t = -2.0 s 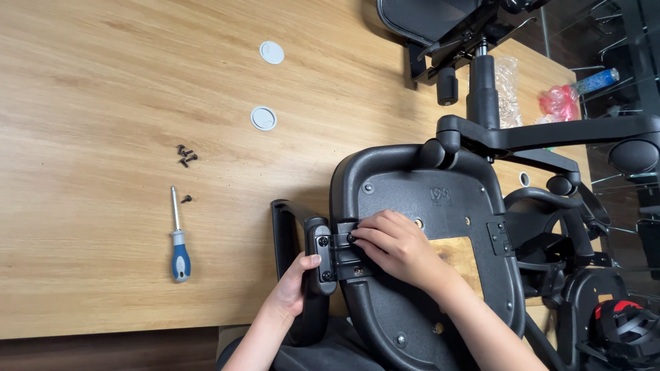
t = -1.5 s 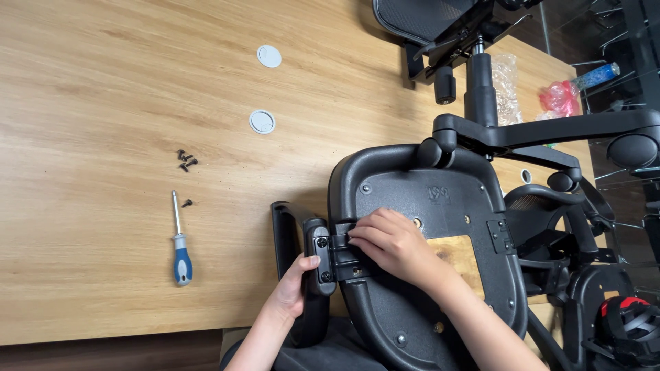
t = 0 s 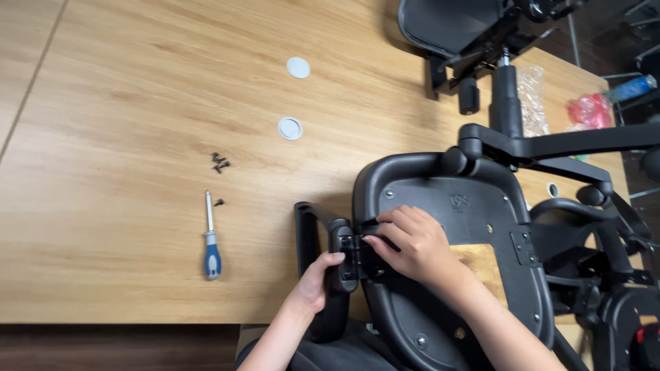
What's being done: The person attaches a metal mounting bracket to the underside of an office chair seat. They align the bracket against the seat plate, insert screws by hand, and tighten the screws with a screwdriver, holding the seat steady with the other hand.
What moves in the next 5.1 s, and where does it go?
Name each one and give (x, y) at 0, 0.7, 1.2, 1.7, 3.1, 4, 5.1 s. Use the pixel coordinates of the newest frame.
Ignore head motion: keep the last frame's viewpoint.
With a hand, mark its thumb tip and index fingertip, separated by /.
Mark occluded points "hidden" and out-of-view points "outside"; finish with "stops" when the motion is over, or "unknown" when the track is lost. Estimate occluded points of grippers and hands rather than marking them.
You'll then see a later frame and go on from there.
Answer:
black armrest with metal bracket: (341, 258) (349, 278) (349, 274) (344, 256) (342, 252) stops
black screw: (220, 202) (213, 204) (216, 205) (384, 245) (389, 267) (397, 267) (395, 267)
left hand: (339, 254)/(351, 254) (345, 254)/(356, 253) (326, 243)/(348, 245) (344, 260)/(358, 243) (343, 253)/(354, 246) stops
right hand: (368, 243)/(376, 233) (223, 210)/(215, 199) (222, 208)/(227, 204) (388, 256)/(385, 243) (393, 275)/(396, 263) (395, 277)/(394, 258) (387, 280)/(398, 266)

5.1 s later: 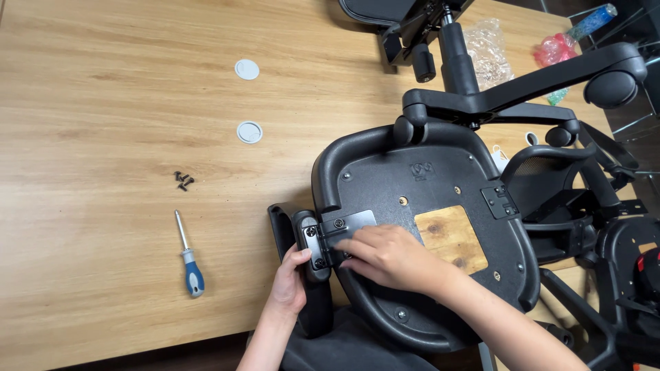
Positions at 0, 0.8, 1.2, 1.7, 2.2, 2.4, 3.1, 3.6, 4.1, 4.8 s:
blue and grey screwdriver: (189, 262) (189, 262) (189, 262) (189, 262) (189, 262) (189, 262) (194, 256) (332, 221) (441, 227) (422, 218)
black armrest with metal bracket: (311, 247) (310, 246) (308, 247) (306, 246) (299, 273) (305, 271) (315, 258) (315, 258) (298, 247) (307, 239)
left hand: (307, 251)/(317, 238) (305, 250)/(317, 240) (304, 251)/(316, 240) (304, 250)/(315, 239) (298, 256)/(305, 242) (288, 260)/(293, 248) (203, 262)/(191, 261) (285, 250)/(292, 250) (299, 241)/(313, 238) (309, 235)/(324, 225)
right hand: (343, 269)/(352, 252) (331, 281)/(344, 270) (336, 315)/(322, 281) (321, 290)/(303, 255) (252, 268)/(247, 245) (213, 264)/(211, 245) (193, 258)/(190, 259) (346, 236)/(338, 212) (421, 241)/(428, 222) (407, 225)/(414, 211)

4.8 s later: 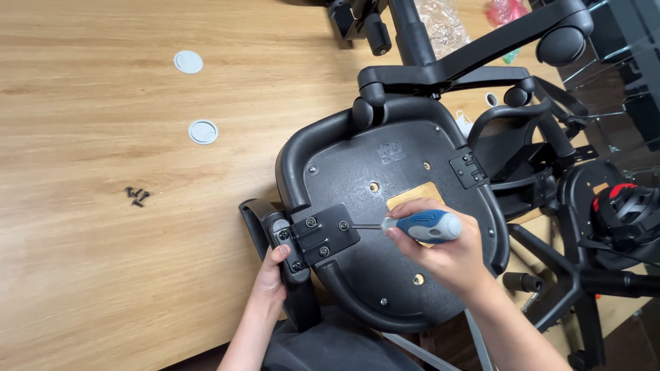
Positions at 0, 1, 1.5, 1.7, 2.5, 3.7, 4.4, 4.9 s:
blue and grey screwdriver: (404, 225) (403, 225) (400, 223) (400, 228) (388, 219) stops
right hand: (390, 234)/(395, 218) (386, 234)/(391, 218) (382, 231)/(389, 218) (371, 233)/(391, 223) (390, 224)/(396, 190) (377, 233)/(383, 198) stops

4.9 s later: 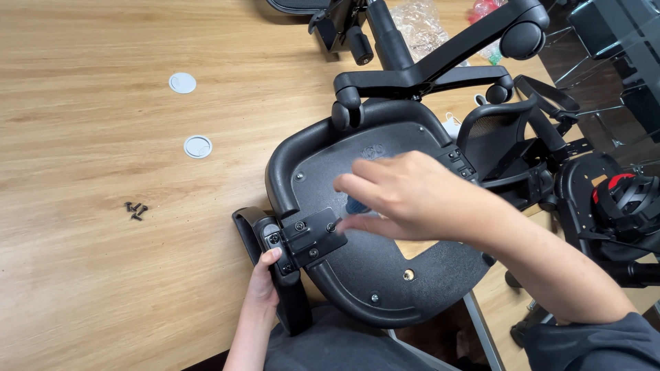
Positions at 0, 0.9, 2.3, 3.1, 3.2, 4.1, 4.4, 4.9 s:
blue and grey screwdriver: (354, 208) (354, 211) (361, 212) (361, 216) (362, 214) (366, 203) (364, 210) (364, 211)
black screw: (331, 227) (336, 225) (346, 223) (350, 219) (349, 219) (343, 222) (346, 222) (340, 222)
left hand: (277, 251)/(292, 240) (277, 250)/(291, 239) (271, 248)/(283, 236) stops
right hand: (348, 225)/(354, 191) (351, 235)/(357, 194) (364, 231)/(366, 195) (366, 229)/(357, 204) (349, 239)/(354, 217) (359, 217)/(370, 193) (363, 232)/(361, 205) (366, 228)/(360, 204)

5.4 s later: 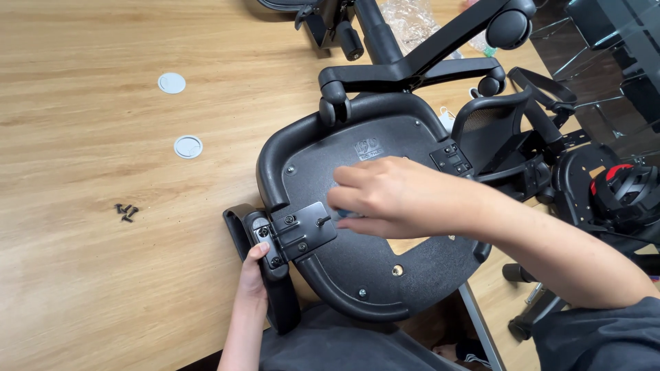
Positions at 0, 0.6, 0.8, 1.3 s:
blue and grey screwdriver: (341, 212) (348, 207) stops
right hand: (347, 230)/(347, 208) (338, 226)/(344, 203) (344, 220)/(357, 199) (351, 223)/(346, 186)

